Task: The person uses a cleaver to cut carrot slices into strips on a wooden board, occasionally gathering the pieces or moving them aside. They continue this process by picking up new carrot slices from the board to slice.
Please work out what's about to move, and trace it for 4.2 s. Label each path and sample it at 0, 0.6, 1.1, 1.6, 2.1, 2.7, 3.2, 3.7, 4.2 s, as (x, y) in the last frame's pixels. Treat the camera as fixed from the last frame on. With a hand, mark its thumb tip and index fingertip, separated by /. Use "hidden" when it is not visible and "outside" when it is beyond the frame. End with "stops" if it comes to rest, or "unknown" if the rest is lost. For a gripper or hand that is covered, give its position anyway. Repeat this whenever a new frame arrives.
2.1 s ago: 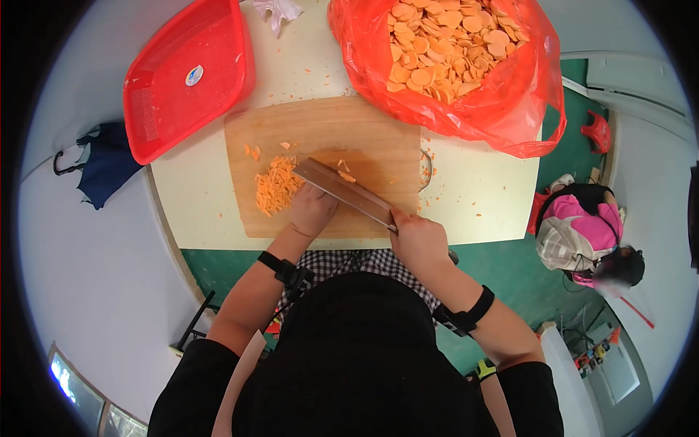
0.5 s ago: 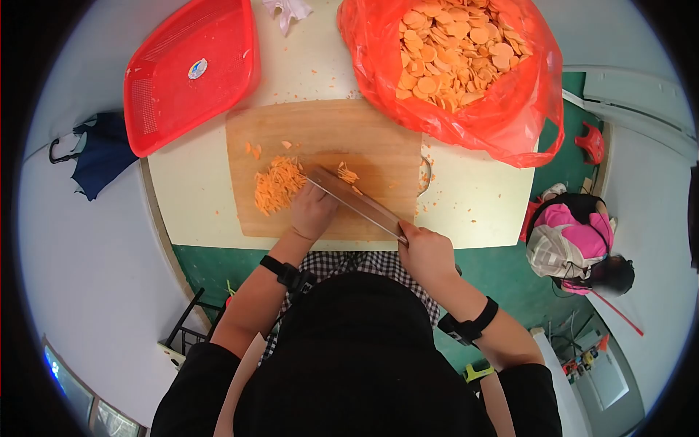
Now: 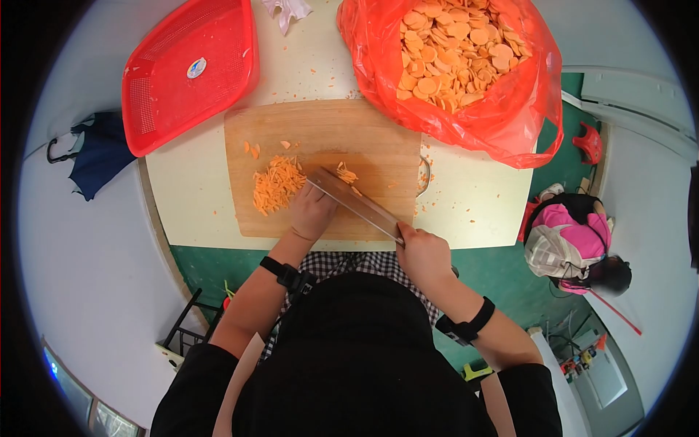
steel cleaver: (358, 203) (363, 187) (367, 192) (365, 191) (366, 208) (355, 199) (369, 209) (357, 200) (380, 201)
small bunch of cut carrot slices: (345, 175) (347, 176) (347, 177) (349, 177) (350, 177) (351, 177) (351, 176) (352, 177) (375, 181)
left hand: (333, 196)/(335, 188) (334, 192)/(340, 184) (334, 193)/(341, 185) (337, 192)/(344, 184) (337, 192)/(341, 187) (336, 193)/(338, 191) (335, 191)/(336, 190) (336, 191)/(337, 189) (308, 170)/(308, 160)
right hand: (401, 242)/(402, 227) (398, 221)/(395, 210) (400, 228)/(397, 220) (399, 227)/(397, 219) (405, 242)/(404, 231) (396, 235)/(397, 222) (407, 243)/(407, 232) (397, 234)/(399, 225) (423, 240)/(426, 224)

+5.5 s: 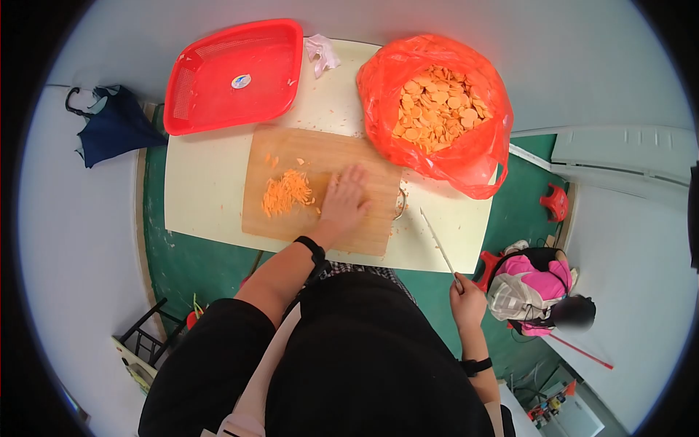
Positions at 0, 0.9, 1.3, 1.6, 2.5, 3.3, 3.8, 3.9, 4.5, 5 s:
steel cleaver: (440, 247) (374, 232) (369, 231) (368, 230) (370, 232) (372, 231) (373, 230) (372, 229) (365, 217) (365, 215)
small carrot slice pieces: (272, 161) (272, 160) (275, 163) (277, 161) (274, 159) (299, 160) (306, 159) (324, 172) (333, 200) (339, 197)
left hand: (372, 204)/(369, 174) (271, 161)/(265, 157) (275, 168)/(275, 161) (274, 169)/(273, 164) (269, 163)/(266, 160) (297, 164)/(300, 157) (304, 164)/(301, 159) (323, 175)/(320, 170) (334, 200)/(331, 196) (336, 197)/(331, 194)
right hand: (455, 284)/(458, 274) (396, 267)/(398, 262) (386, 270)/(389, 265) (381, 271)/(385, 265) (384, 269)/(387, 265) (387, 268)/(389, 263) (389, 266)/(392, 261) (391, 264)/(394, 259) (382, 250)/(386, 244) (382, 246)/(383, 241)

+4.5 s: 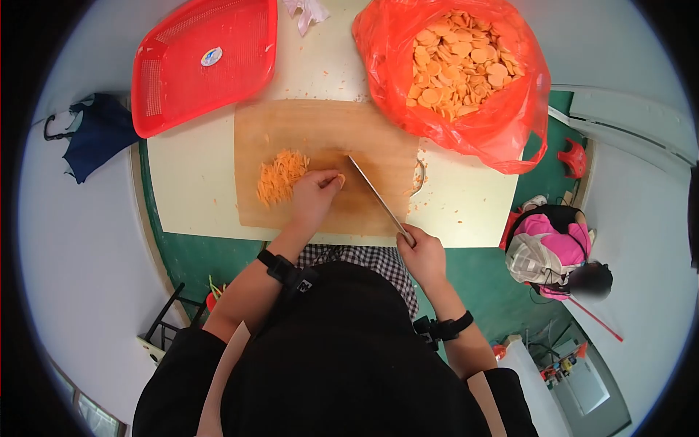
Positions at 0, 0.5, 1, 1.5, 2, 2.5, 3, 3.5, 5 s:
steel cleaver: (379, 198) (378, 194) (380, 199) (384, 198) (376, 201) (371, 204) (370, 199) (369, 200) (363, 198)
small carrot slice pieces: (340, 179) (346, 175) (347, 174) (347, 172) (345, 173) (348, 170) stops

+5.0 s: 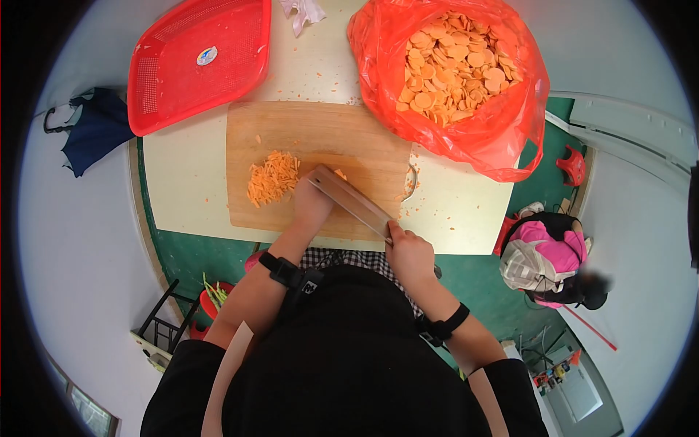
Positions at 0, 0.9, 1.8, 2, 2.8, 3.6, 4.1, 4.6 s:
steel cleaver: (353, 202) (366, 206) (361, 205) (361, 206) (359, 206) (364, 203) (346, 203) (372, 193)
pile of carrot strips: (272, 178) (272, 178) (272, 178) (269, 178) (279, 175) (277, 187) (262, 193) (262, 193)
left hand: (335, 182)/(334, 177) (330, 184)/(327, 181) (311, 168)/(317, 196) (301, 162)/(310, 193) (276, 167)/(285, 196) (253, 176)/(259, 201) (229, 179)/(231, 193) (221, 178)/(221, 173)

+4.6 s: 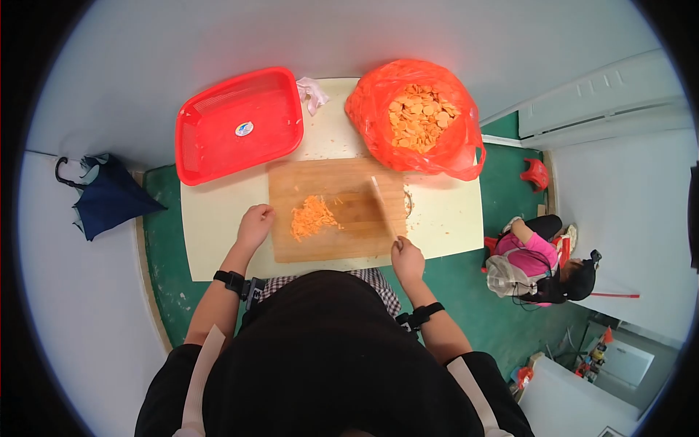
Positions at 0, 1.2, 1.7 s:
steel cleaver: (384, 210) (381, 214) (429, 226)
left hand: (273, 213)/(270, 212) (346, 185)/(342, 178) (348, 223)/(352, 202)
right hand: (393, 244)/(396, 239) (396, 245)/(402, 255) (442, 255)/(443, 261)

